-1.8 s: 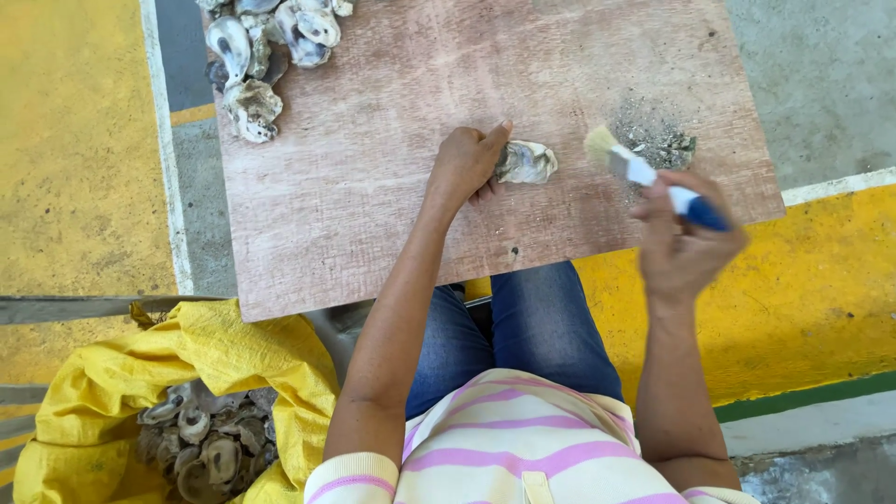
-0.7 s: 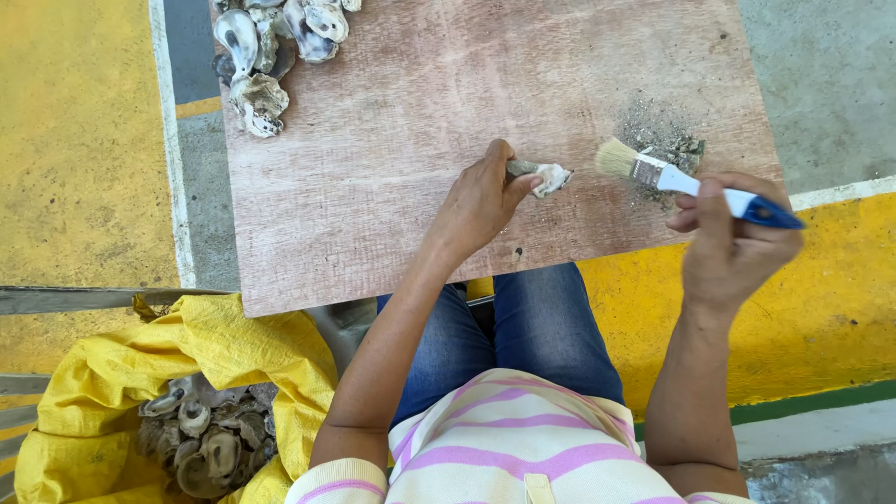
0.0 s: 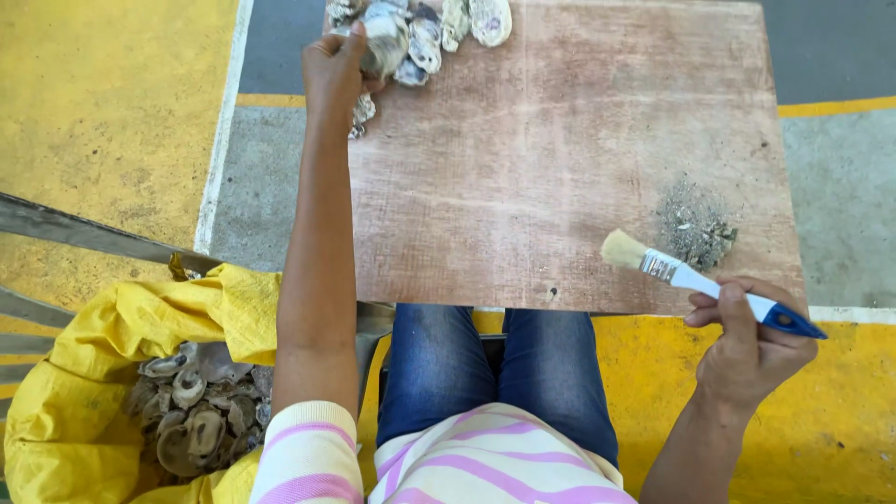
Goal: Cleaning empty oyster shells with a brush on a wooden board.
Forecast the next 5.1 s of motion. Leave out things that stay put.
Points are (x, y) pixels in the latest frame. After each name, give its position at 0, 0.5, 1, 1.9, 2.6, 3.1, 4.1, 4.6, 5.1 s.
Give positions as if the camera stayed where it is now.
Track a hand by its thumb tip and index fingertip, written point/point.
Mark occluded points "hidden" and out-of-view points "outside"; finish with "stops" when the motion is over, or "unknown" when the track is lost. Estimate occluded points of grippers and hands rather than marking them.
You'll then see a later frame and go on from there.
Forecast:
blue and white paintbrush: (707, 286) (692, 279) (710, 281) (692, 296) (698, 292) (704, 288) (720, 268) (680, 252) (713, 249)
gray-green and white oyster shell: (381, 45) (393, 11) (398, 28) stops
small gray oyster shell: hidden hidden hidden hidden hidden hidden (530, 211) (584, 203) (595, 216)
left hand: (370, 30)/(375, 46) (376, 9)/(365, 22) (337, 61)/(338, 17) (289, 396)/(241, 374) unknown
right hand: (733, 287)/(725, 289) (719, 277)/(714, 281) (739, 284)/(731, 289) (724, 297)/(718, 296) (726, 292)/(722, 286) (734, 287)/(730, 282) (736, 266)/(733, 268) (699, 258)/(698, 251) (711, 256)/(712, 247)

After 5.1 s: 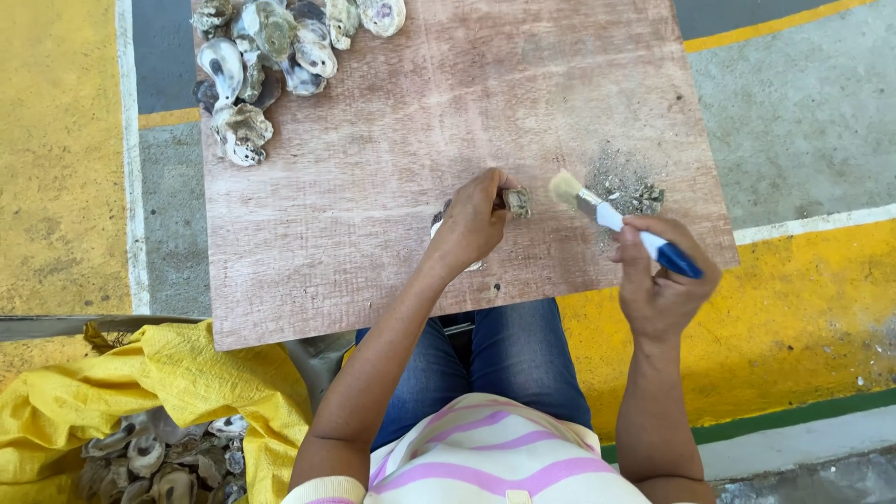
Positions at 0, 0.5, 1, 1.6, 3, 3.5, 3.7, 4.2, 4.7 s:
blue and white paintbrush: (623, 225) (565, 227) (615, 218) (625, 218) (589, 216) (616, 207) (593, 221) (596, 209) (560, 236)
left hand: (501, 213)/(510, 195) (491, 214)/(505, 196) (492, 213)/(502, 196) (508, 200)/(502, 202) (500, 202)/(498, 192) (500, 205)/(500, 194) (500, 203)/(499, 191) (499, 199)/(501, 186) (497, 189)/(496, 184)
right hand: (622, 233)/(621, 223) (580, 235)/(580, 227) (611, 216)/(611, 207) (635, 218)/(633, 211) (594, 218)/(595, 211) (614, 208)/(615, 202) (596, 219)/(598, 211) (599, 210)/(598, 204) (565, 252)/(570, 241)

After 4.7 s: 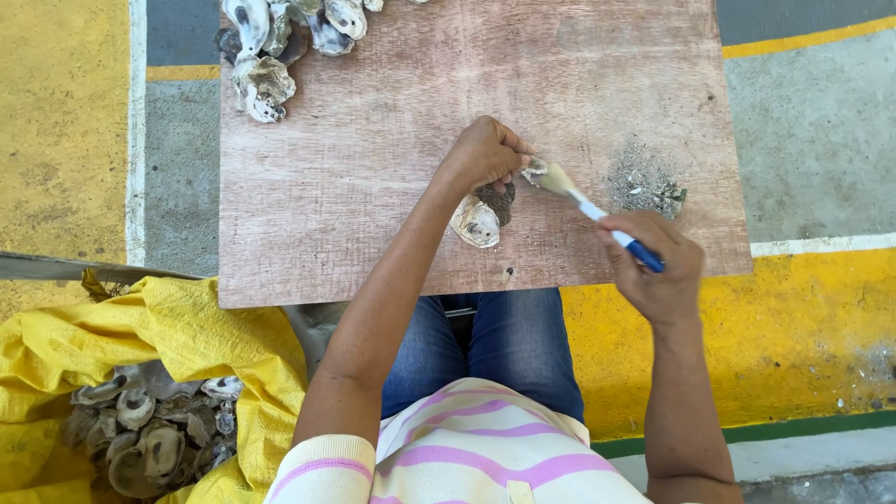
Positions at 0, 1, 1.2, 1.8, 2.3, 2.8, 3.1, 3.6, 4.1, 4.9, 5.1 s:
blue and white paintbrush: (596, 213) (615, 182) (654, 178) (655, 170) (676, 168) (664, 183) (634, 197) (657, 170) (622, 176) (686, 223) (664, 226)
small gray oyster shell: (535, 169) (537, 163) (541, 166) (541, 164) (549, 169) (560, 182) (557, 179) (558, 180) (557, 177) (316, 38) (316, 38)
left hand: (528, 163)/(527, 159) (529, 167)/(532, 152) (529, 169)/(532, 154) (530, 168)/(533, 158) (534, 175)/(550, 149) (545, 194)/(541, 167) (547, 197)/(551, 167) (545, 200)/(552, 172) (542, 190)/(545, 174) (452, 211)/(432, 158) (487, 245)/(501, 190)
right hand: (599, 230)/(607, 219) (631, 182)/(629, 178) (669, 166)/(664, 167) (671, 151)/(666, 155) (689, 159)/(685, 167) (679, 175)/(676, 181) (651, 190)/(650, 185) (646, 167)/(644, 169) (633, 173)/(633, 171) (697, 223)/(696, 223) (683, 223)/(683, 225)

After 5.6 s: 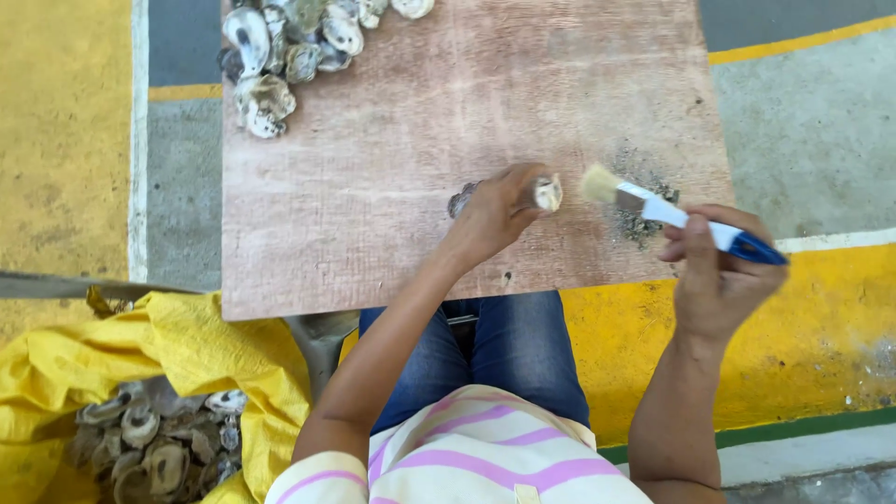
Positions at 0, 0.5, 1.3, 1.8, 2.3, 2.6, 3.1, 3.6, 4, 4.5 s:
blue and white paintbrush: (679, 217) (631, 204) (671, 186) (646, 179) (609, 196) (605, 196) (630, 178) (668, 184) (646, 178) (709, 180)
white oval oyster shell: (546, 193) (551, 187) (550, 180) (559, 163) (550, 157) (554, 160) (553, 157) (558, 153) (563, 149) (568, 155)
left hand: (548, 214)/(554, 163) (537, 215)/(541, 160) (541, 203)/(544, 177) (551, 146)/(540, 163) (547, 146)/(536, 159) (541, 152)/(531, 161) (542, 157)/(544, 146) (541, 153)/(543, 136) (554, 167)/(557, 132) (567, 164)/(557, 146)
right hand: (701, 218)/(697, 217) (661, 199)/(660, 194) (664, 191)/(661, 189) (662, 185)/(664, 177) (621, 196)/(619, 190) (630, 190)/(629, 183) (653, 181)/(651, 178) (670, 180)/(666, 178) (660, 179)/(658, 172) (719, 186)/(716, 179)

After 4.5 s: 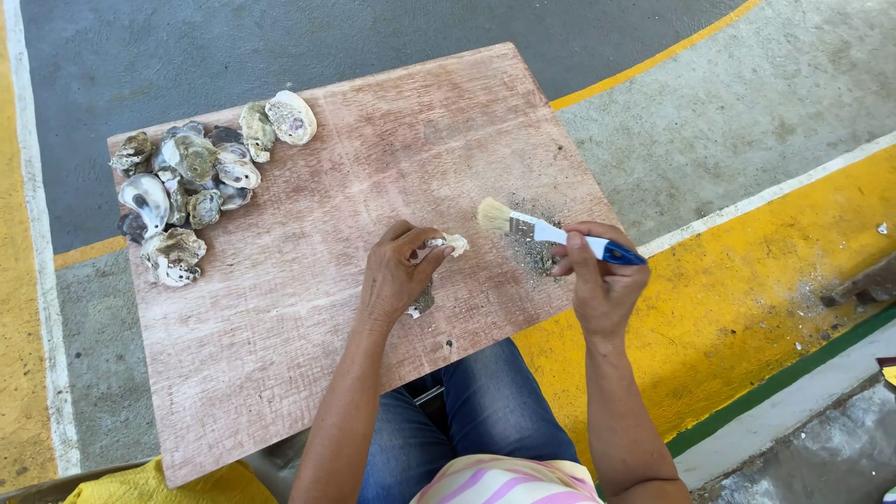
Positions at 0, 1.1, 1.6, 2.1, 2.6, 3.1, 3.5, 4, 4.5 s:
blue and white paintbrush: (560, 235) (539, 234) (492, 256) (537, 247) (497, 259) (529, 243) (502, 256) (542, 249) (538, 282)
white oval oyster shell: (445, 245) (446, 254) (435, 250) (437, 251) (435, 250) (439, 249) (434, 249) (436, 248) (242, 239)
left hand: (451, 249)/(439, 235) (436, 260)/(431, 261) (429, 254)/(424, 259) (428, 254)/(421, 263) (427, 257)/(418, 267) (426, 255)/(418, 263) (425, 253)/(417, 257) (424, 251)/(415, 260) (236, 249)/(232, 259)
right hand: (569, 238)/(565, 233) (541, 232)/(539, 227) (513, 256)/(510, 251) (531, 246)/(528, 244) (513, 249)/(510, 247) (536, 236)/(533, 238) (521, 245)/(519, 242) (537, 251)/(535, 248) (545, 277)/(545, 278)

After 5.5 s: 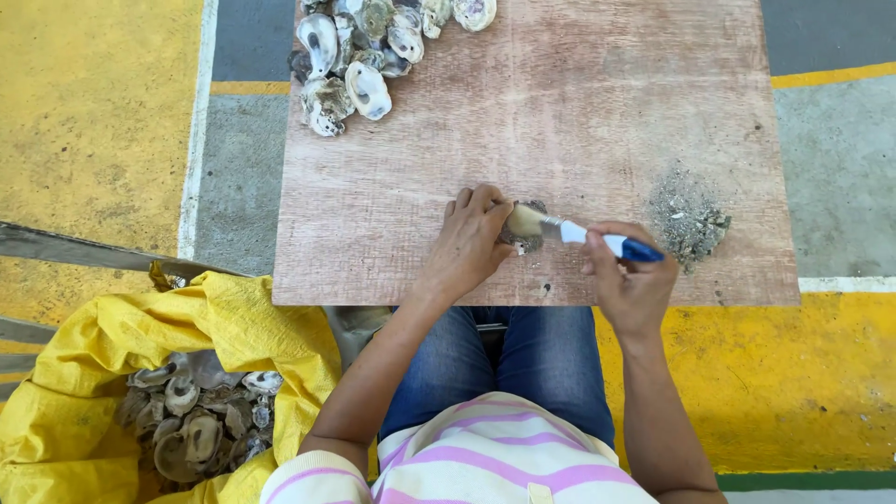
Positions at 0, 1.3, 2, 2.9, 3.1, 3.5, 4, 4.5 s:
blue and white paintbrush: (582, 234) (627, 206) (629, 189) (667, 196) (649, 189) (677, 209) (691, 223) (729, 244)
dark purple-gray oyster shell: (522, 227) (561, 201) (556, 190) (554, 184) (555, 185) (560, 185) (577, 220) outside
left hand: (510, 253)/(510, 207) (532, 182)/(527, 195) (532, 179)/(528, 189) (532, 179)/(527, 191) (532, 181)/(527, 189) (536, 179)/(533, 188) (538, 225)/(556, 207) outside
right hand: (606, 236)/(605, 228) (649, 210)/(647, 204) (650, 188)/(651, 180) (661, 198)/(660, 193) (657, 190)/(655, 185) (673, 211)/(670, 206) (737, 221)/(728, 223) (754, 246)/(749, 246)

